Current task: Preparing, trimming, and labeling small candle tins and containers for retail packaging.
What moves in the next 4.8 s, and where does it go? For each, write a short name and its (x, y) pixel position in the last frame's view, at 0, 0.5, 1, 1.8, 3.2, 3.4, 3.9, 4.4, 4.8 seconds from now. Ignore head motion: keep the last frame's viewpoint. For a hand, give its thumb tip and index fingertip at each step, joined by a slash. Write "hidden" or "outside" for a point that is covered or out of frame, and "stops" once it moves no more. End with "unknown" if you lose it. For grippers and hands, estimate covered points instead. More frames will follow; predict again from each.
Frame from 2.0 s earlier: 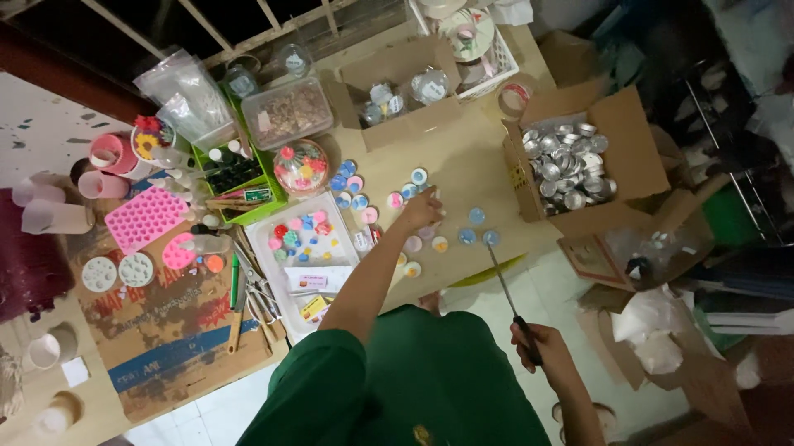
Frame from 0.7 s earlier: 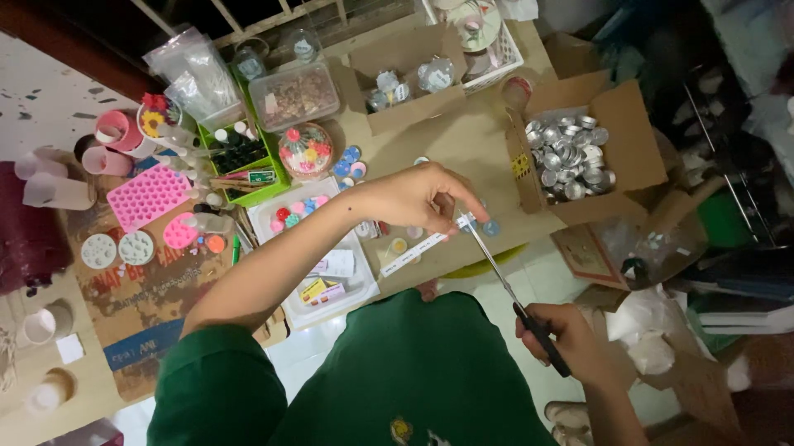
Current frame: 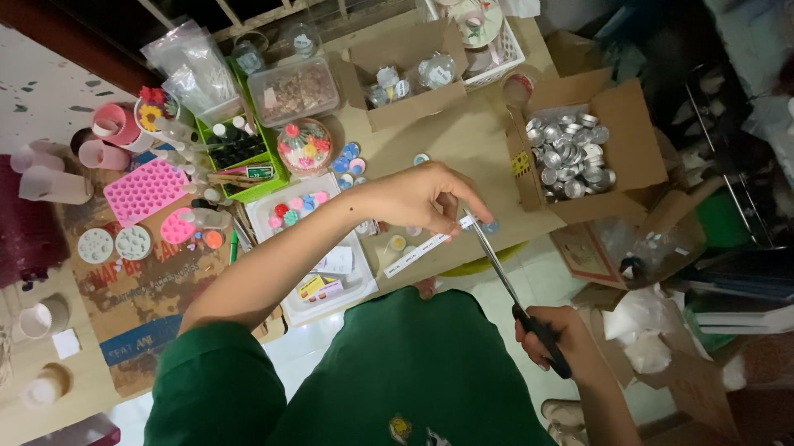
black-handled scissors: (521, 312) (517, 302) (511, 306) (511, 307) (512, 302) (517, 319) (521, 319) (443, 293) (316, 270)
white label strip: (418, 253) (426, 229) (426, 224) (427, 218) (422, 221) (412, 228) (390, 241) (372, 252) (312, 289)
left hand: (449, 236)/(482, 226) (441, 212)/(464, 202) (444, 202)/(447, 192) (441, 198)/(447, 194) (437, 207)/(460, 191) (447, 209)/(457, 198) (446, 210)/(448, 198) (371, 233)/(368, 229) (299, 273)/(301, 268)
right hand: (521, 337)/(524, 343) (514, 311)/(520, 331) (507, 316)/(507, 338) (504, 317)/(506, 334) (513, 316)/(511, 330) (517, 330)/(514, 348) (519, 330)/(517, 351) (448, 311)/(452, 310) (334, 287)/(350, 282)

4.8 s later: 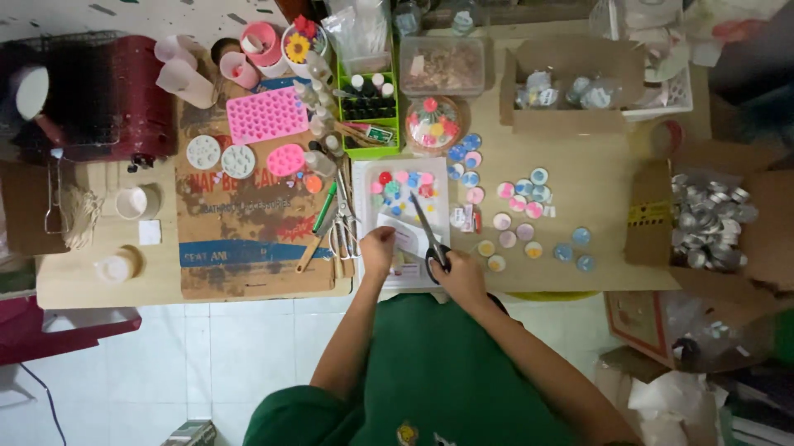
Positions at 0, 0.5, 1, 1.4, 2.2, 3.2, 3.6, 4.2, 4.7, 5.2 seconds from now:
black-handled scissors: (432, 242) (409, 257) (433, 246) stops
small white label sticker: hidden hidden hidden hidden (570, 202) (669, 276) (652, 270) (655, 288) (657, 292) (652, 293)
left hand: (391, 234)/(393, 230) (342, 225)/(335, 220) (373, 219)/(380, 231) (399, 231)/(409, 240) (468, 229)/(474, 229) (662, 284)/(652, 253) (653, 282)/(652, 234) (645, 288)/(661, 231) (650, 295)/(659, 248) (644, 293)/(645, 253)
right hand: (433, 262)/(447, 263) (415, 278)/(424, 264) (568, 220)/(568, 220) (555, 206)/(557, 203) (565, 210)/(580, 195) (690, 284)/(700, 280) (654, 282)/(668, 281) (652, 295)/(651, 295) (651, 303)/(654, 302) (647, 304)/(648, 305)

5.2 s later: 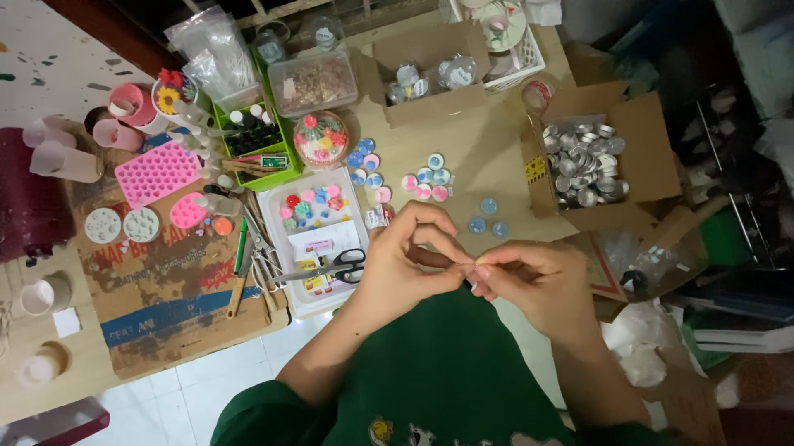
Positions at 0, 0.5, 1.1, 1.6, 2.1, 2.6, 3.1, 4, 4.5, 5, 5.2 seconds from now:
yellow-flower candle tin: (449, 235) (449, 235) (449, 235) (449, 235) (449, 235) (449, 235) (449, 235) (456, 217) (461, 203) (486, 224) (484, 230)
small white label sticker: (475, 264) (477, 266) (471, 268) (467, 272) (432, 264) (410, 259) (435, 253) (487, 239) (524, 230) (498, 237) (492, 242)
left hand: (466, 266)/(451, 231) (468, 268)/(450, 235) (467, 268)/(452, 235) (458, 274)/(462, 266) (436, 274)/(438, 275) (389, 252)/(401, 257) (423, 237)/(436, 249) (444, 253)/(448, 226) (466, 213)/(458, 195) (467, 234)/(490, 202) (466, 237)/(487, 205)
right hand: (481, 273)/(481, 274) (484, 274)/(484, 273) (478, 273)/(482, 270) (475, 275)/(476, 273) (468, 245)/(465, 247) (501, 191)/(499, 192) (446, 260)/(441, 248) (513, 272)/(513, 269) (530, 229)/(533, 225) (502, 239)/(507, 232) (496, 241)/(503, 234)

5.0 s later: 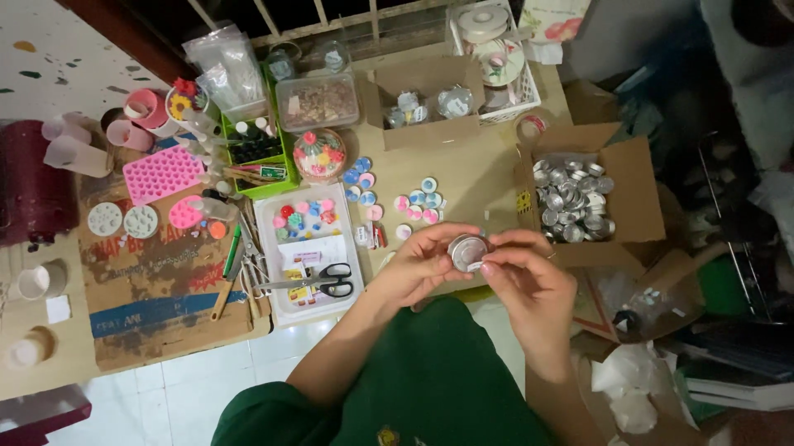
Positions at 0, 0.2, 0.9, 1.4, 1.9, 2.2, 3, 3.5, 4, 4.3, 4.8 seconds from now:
yellow-flower candle tin: (466, 251) (462, 257) (453, 259) (454, 265) (452, 241) (446, 237) (456, 224) (444, 257) stops
left hand: (448, 259)/(474, 230) (446, 262)/(471, 233) (447, 266)/(469, 235) (446, 269)/(470, 243) (451, 253)/(462, 223) (451, 247)/(458, 222) (461, 230)/(465, 211) (449, 270)/(450, 257) (432, 277)/(427, 279) (433, 267)/(430, 266) (466, 229)/(459, 223)
right hand: (478, 267)/(484, 261) (471, 268)/(478, 262) (451, 272)/(477, 260) (462, 267)/(478, 265) (465, 252)/(464, 244) (441, 261)/(461, 240) (446, 259)/(468, 224) (494, 250)/(494, 242) (444, 229)/(445, 221) (451, 228)/(453, 223) (471, 227)/(471, 212)

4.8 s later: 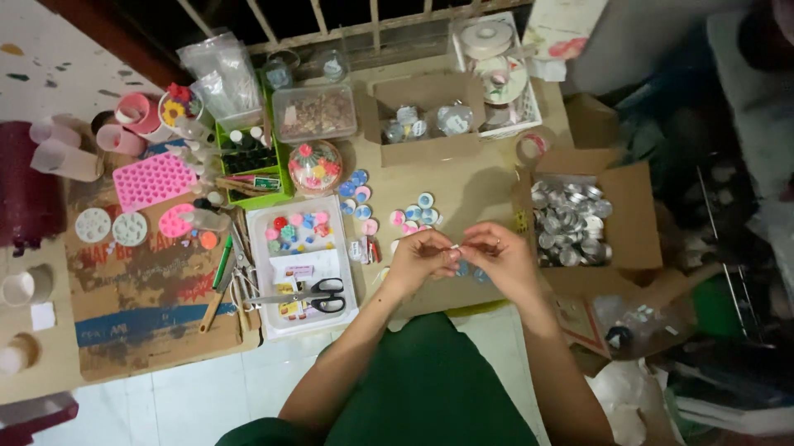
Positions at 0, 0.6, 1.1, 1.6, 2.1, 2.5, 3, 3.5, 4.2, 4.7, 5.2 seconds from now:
small white label sticker: (455, 248) (450, 267) (451, 289) (446, 291) (450, 287) (457, 255) (461, 234) (453, 240) (437, 251) (430, 257) (444, 263)
left hand: (457, 253)/(450, 246) (450, 272)/(448, 261) (446, 291)/(444, 278) (439, 294)/(440, 283) (440, 294)/(441, 284) (447, 295)/(455, 296) (432, 256)/(435, 250) (449, 249)/(448, 251) (436, 244)/(432, 243) (427, 250)/(428, 254) (401, 306)/(396, 281)
right hand: (462, 252)/(462, 236) (463, 276)/(463, 270) (454, 295)/(456, 287) (452, 297)/(452, 290) (452, 294)/(454, 284) (466, 288)/(464, 289) (468, 234)/(469, 239) (455, 253)/(459, 255) (472, 231)/(471, 223) (438, 258)/(441, 258) (475, 289)/(477, 287)

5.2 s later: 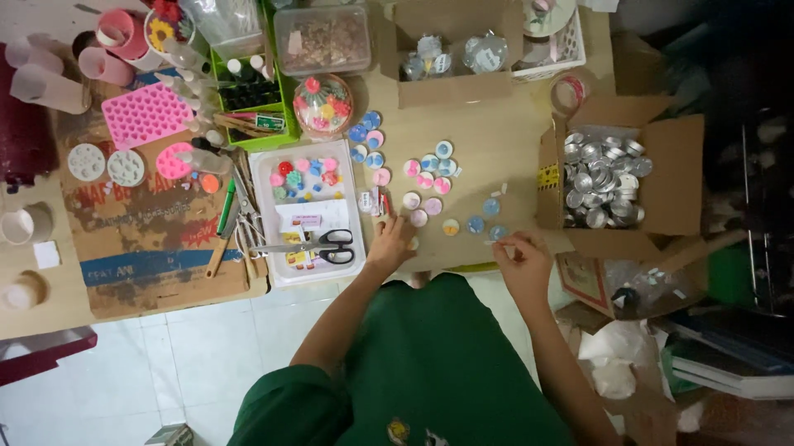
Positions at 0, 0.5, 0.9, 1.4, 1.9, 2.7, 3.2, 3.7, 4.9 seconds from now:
yellow-flower candle tin: (399, 234) (464, 216) (476, 240) (475, 248) (479, 247) (476, 230) (479, 226) (476, 221) (482, 219)
small white label sticker: (471, 216) (501, 229) (478, 251) (479, 255) (486, 253) hidden hidden hidden hidden
left hand: (413, 256)/(410, 229) (441, 217)/(468, 185) (456, 247)/(486, 210) (458, 256)/(488, 219) (460, 256)/(490, 216) (478, 246)/(485, 206) (478, 241)/(484, 206) (471, 232)/(479, 200) (479, 229)/(484, 196)
right hand: (497, 244)/(499, 242) (509, 229)/(513, 226) (487, 250)/(495, 249) (484, 253)/(504, 247) (477, 254)/(507, 250) (445, 268)/(479, 234) (442, 256)/(485, 235) (442, 259)/(477, 227) (458, 284)/(500, 223)

